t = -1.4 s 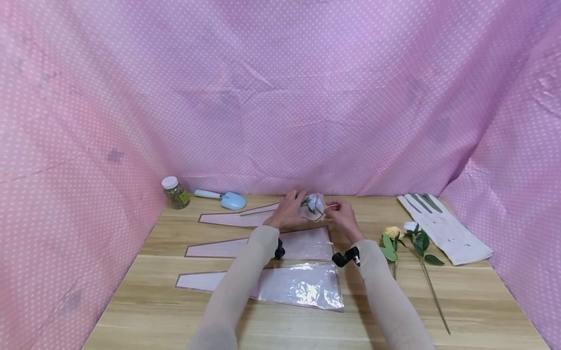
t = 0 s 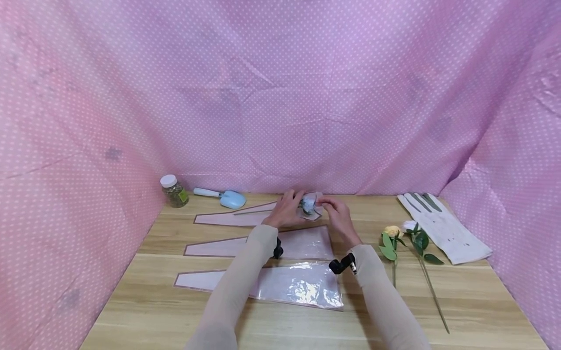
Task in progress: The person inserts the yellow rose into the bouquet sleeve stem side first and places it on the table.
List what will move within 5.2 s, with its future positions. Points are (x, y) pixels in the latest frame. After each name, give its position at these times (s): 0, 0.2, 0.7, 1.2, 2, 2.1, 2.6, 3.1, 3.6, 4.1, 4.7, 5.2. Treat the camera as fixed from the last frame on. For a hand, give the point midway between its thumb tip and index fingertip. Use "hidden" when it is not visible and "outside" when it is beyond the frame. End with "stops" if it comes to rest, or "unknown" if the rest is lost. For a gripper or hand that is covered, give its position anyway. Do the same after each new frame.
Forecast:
left hand: (306, 208) (306, 207) (299, 206) (299, 207) (298, 207) (298, 207) (297, 207) (297, 209) (299, 202) (302, 204) (303, 242) (304, 253)
right hand: (320, 203) (315, 203) (313, 211) (314, 207) (318, 205) (319, 204) (321, 202) (320, 202) (331, 197) (338, 210) (334, 235) (331, 243)

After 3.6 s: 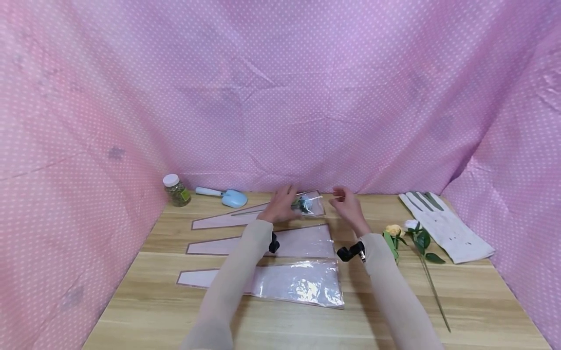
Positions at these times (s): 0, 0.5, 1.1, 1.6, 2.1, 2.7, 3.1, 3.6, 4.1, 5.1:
pink bouquet sleeve: (238, 246) (238, 246) (238, 246) (238, 246) (238, 246) (265, 243) stops
left hand: (300, 201) (303, 203) (304, 241) (305, 252) (304, 255) (305, 256) (306, 254) (316, 240) (319, 237) (312, 242)
right hand: (332, 196) (339, 209) (335, 234) (332, 242) (331, 244) (328, 235) (332, 225) (332, 223) (332, 219) (326, 225)

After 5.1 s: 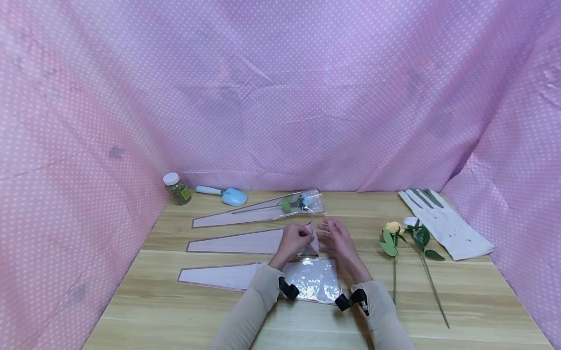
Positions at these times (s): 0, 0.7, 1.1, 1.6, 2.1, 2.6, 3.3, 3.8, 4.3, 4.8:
right hand: (325, 222) (315, 228) (318, 228) (322, 230) (322, 231) (320, 233) (325, 234) stops

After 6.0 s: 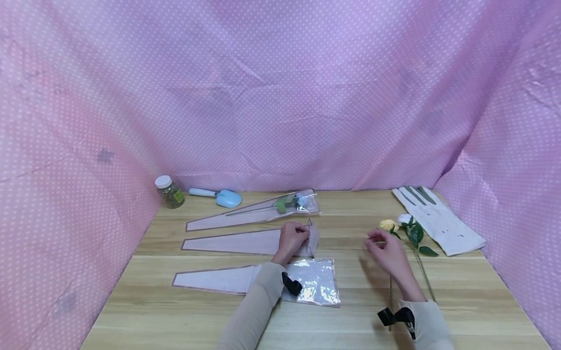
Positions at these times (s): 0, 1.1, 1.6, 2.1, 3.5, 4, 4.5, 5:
yellow rose: (387, 229) (387, 229) (387, 229) (385, 254) (400, 239) (399, 234) (401, 229) (402, 227)
right hand: (368, 240) (392, 263) (392, 275) (392, 279) (398, 251) (402, 240) (400, 232) (399, 229)

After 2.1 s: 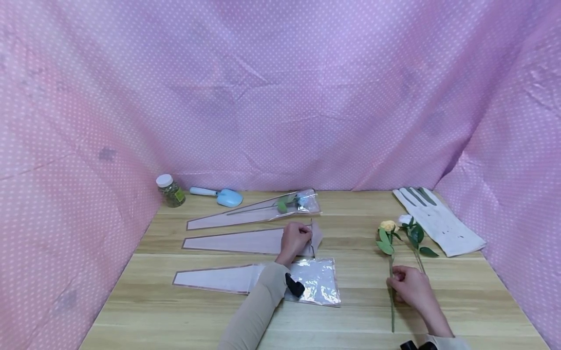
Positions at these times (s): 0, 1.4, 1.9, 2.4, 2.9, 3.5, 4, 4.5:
yellow rose: (390, 253) (405, 238) (404, 234) (406, 228) (406, 227) (403, 225) (382, 221) (366, 218)
right hand: (392, 279) (399, 252) (403, 241) (401, 232) (400, 229) (395, 226) (375, 223) (359, 221)

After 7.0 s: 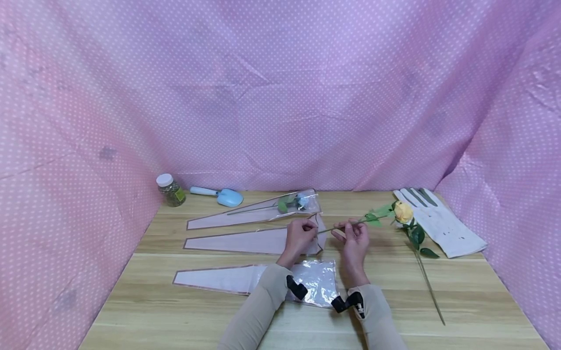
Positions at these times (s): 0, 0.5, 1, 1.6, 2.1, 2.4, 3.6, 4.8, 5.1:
yellow rose: (358, 223) (352, 222) (353, 224) (344, 223) (349, 222) (353, 222) (341, 224) (331, 224) (329, 224)

